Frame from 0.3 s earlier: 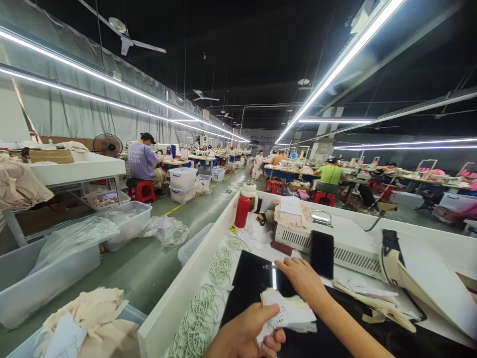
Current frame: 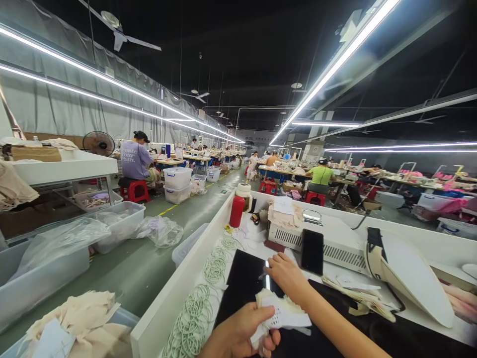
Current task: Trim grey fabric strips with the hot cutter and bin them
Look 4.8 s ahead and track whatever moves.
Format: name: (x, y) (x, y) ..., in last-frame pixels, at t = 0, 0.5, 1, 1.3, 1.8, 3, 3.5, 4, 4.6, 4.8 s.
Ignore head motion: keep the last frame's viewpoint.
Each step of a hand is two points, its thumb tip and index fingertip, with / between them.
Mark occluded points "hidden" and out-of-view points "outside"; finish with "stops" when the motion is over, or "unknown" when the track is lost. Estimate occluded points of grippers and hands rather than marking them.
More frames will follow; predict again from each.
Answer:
small cream fabric bundle with paper label: (277, 315) (277, 317) (277, 319) (277, 321) (286, 336) outside outside outside (299, 356) (299, 354)
clear pen: (267, 268) (262, 269) (269, 251) (279, 247) outside outside outside outside (300, 284) (290, 261)
left hand: (279, 305)/(279, 321) (279, 305)/(281, 315) (281, 307)/(285, 321) (282, 308)/(284, 321) (295, 325)/(294, 338) (293, 342)/outside (291, 342)/outside (292, 337)/outside (294, 334)/outside (293, 332)/outside
right hand: (266, 275)/(269, 273) (263, 272)/(267, 268) (268, 256)/(270, 253) (273, 246)/(276, 250) (309, 310)/(315, 326) (301, 333)/outside (300, 337)/outside (323, 330)/(315, 337) (298, 274)/(301, 264) (284, 261)/(287, 253)

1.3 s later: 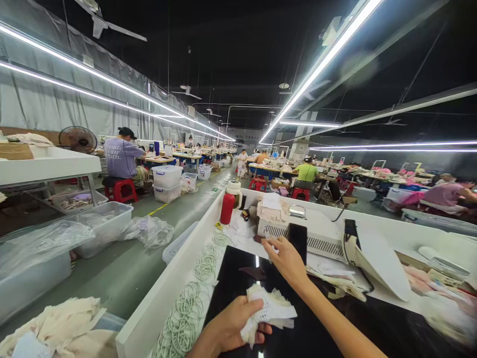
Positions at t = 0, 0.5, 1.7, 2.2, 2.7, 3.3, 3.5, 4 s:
small cream fabric bundle with paper label: (265, 311) (273, 324) (278, 345) (278, 346) (283, 344) (284, 342) stops
clear pen: (268, 242) (345, 343) outside outside outside (286, 276) (277, 254) (260, 260)
left hand: (269, 299)/(272, 311) (281, 314)/(280, 326) (279, 329)/outside (278, 329)/outside (278, 324)/(282, 355) (280, 322)/(283, 354) (279, 320)/(284, 351) (276, 323)/(284, 350)
right hand: (261, 241)/(264, 245) (293, 298)/(298, 312) (286, 320)/(295, 345) (285, 324)/(296, 347) (306, 315)/(299, 323) (284, 266)/(287, 257) (272, 254)/(274, 247) (258, 259)/(260, 257)

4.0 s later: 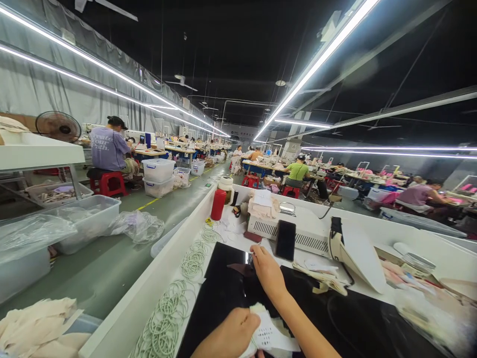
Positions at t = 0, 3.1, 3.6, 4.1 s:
left hand: (261, 319)/(268, 345) (258, 322)/(266, 333) unknown

